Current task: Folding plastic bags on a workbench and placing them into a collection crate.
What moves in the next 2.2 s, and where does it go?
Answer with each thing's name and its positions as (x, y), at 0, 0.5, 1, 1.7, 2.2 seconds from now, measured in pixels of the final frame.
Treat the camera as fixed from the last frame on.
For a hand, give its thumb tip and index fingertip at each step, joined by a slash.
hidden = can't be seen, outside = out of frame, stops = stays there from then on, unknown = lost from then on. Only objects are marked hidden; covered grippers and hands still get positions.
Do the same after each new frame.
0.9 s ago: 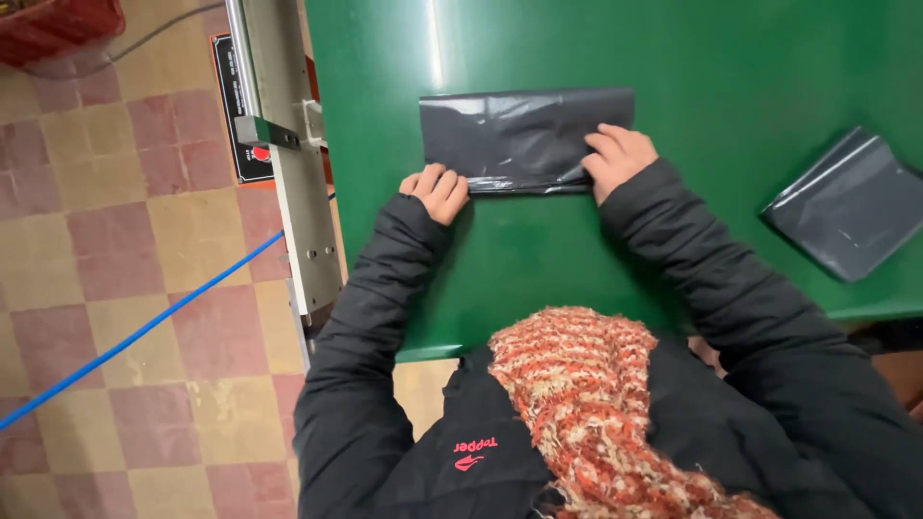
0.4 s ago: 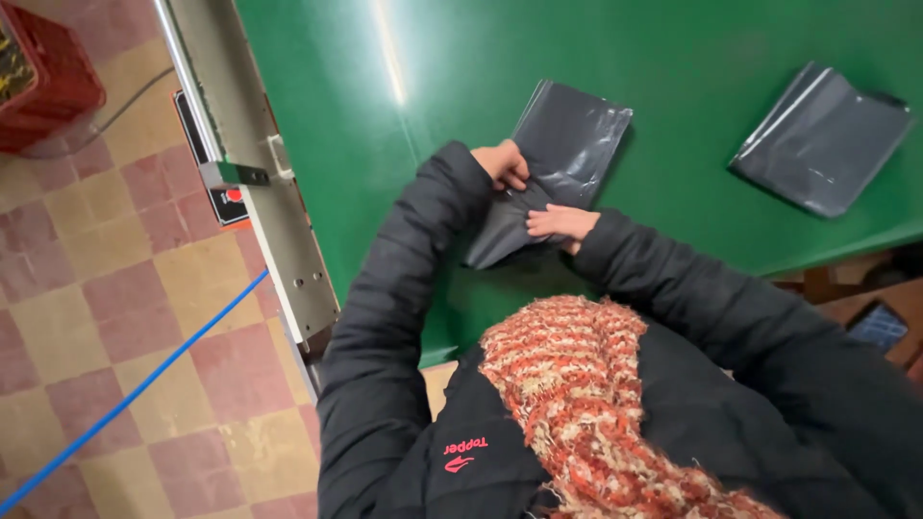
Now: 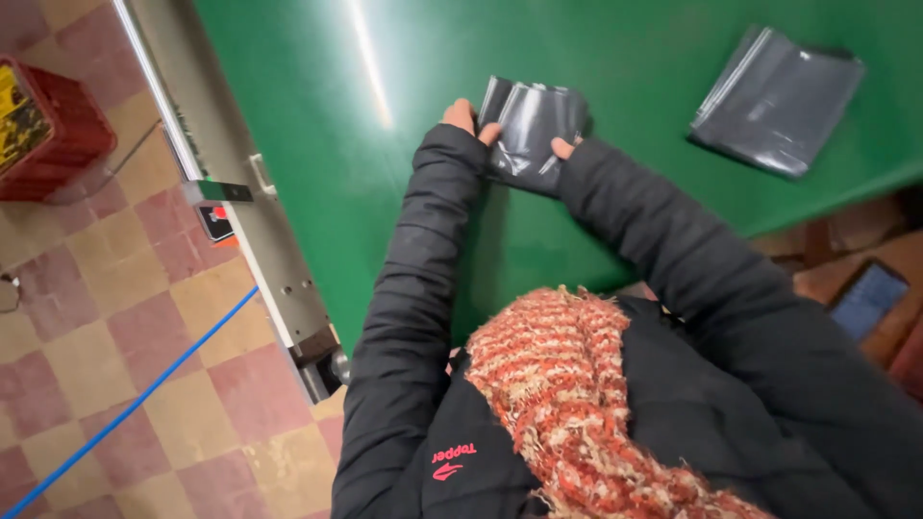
black plastic bag: (531, 134) (679, 5) (675, 35) outside outside
left hand: (495, 129)/(472, 120) outside (649, 27)/(613, 20) outside (879, 151)/(883, 132)
right hand: (555, 136)/(538, 132) (720, 9)/outside (710, 33)/outside unknown

